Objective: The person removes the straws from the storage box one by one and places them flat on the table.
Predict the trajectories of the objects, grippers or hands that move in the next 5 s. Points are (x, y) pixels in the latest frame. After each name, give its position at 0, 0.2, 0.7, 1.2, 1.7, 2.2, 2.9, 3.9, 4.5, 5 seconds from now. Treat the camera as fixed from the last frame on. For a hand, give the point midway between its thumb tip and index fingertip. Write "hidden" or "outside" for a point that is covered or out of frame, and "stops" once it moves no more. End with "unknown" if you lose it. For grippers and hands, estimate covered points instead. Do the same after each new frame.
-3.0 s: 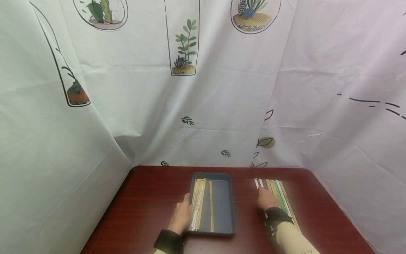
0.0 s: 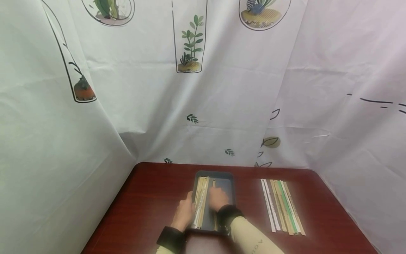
tan paper-wrapped straw: (214, 204) (214, 204) (214, 204) (218, 201) (231, 191) (247, 193) (254, 202) (262, 203) stops
right hand: (213, 201) (213, 200) (214, 200) (217, 198) (231, 186) (243, 192) (250, 196) (257, 196) (259, 197) (260, 198)

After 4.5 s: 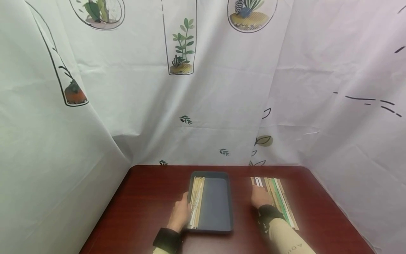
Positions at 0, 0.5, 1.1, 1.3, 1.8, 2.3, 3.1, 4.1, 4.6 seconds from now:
right hand: (254, 195) (255, 196) (253, 196) (253, 196) (253, 194) (244, 184) (214, 185) (196, 202) (200, 203)

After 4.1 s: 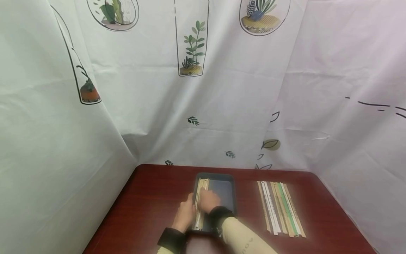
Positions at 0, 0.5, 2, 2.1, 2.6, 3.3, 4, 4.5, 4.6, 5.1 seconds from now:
thin white wrapped straw: (201, 205) (207, 204) (214, 198) (215, 195) (226, 188) (247, 194) (255, 202) (258, 204) stops
right hand: (202, 203) (205, 204) (211, 194) (213, 190) (226, 185) (247, 191) (254, 198) (258, 199) stops

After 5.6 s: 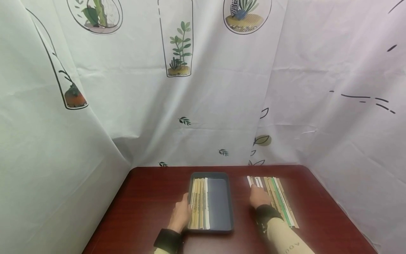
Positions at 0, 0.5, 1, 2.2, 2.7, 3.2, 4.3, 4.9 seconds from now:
brown paper-wrapped straw: (204, 205) (204, 205) (204, 205) (203, 203) (203, 203) (204, 204) (208, 200) (219, 191)
right hand: (255, 195) (250, 190) (228, 182) (201, 199) (201, 202) (201, 203) (207, 199) (218, 184)

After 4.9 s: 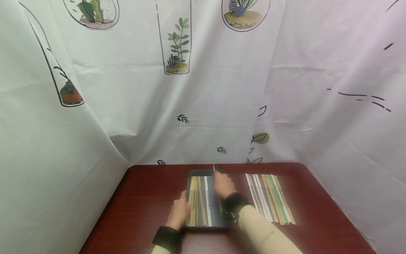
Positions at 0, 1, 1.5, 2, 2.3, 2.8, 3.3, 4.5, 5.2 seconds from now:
brown paper-wrapped straw: (218, 189) hidden hidden (252, 199) (252, 198) (253, 199) (255, 199) hidden (254, 198)

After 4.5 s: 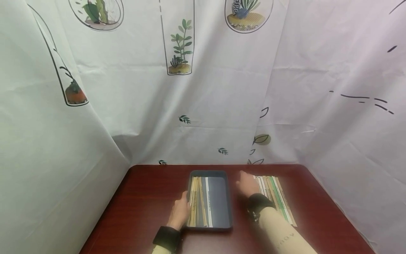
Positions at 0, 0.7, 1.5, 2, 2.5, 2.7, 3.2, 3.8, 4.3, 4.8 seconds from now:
white printed wrapped straw: (209, 202) (209, 202) (208, 202) (209, 202) (210, 202) (210, 202) (213, 196) (227, 186) (241, 188) (248, 195)
right hand: (241, 183) (215, 183) (208, 195) (207, 200) (208, 200) (208, 200) (211, 191) (225, 183) (239, 185) (246, 190)

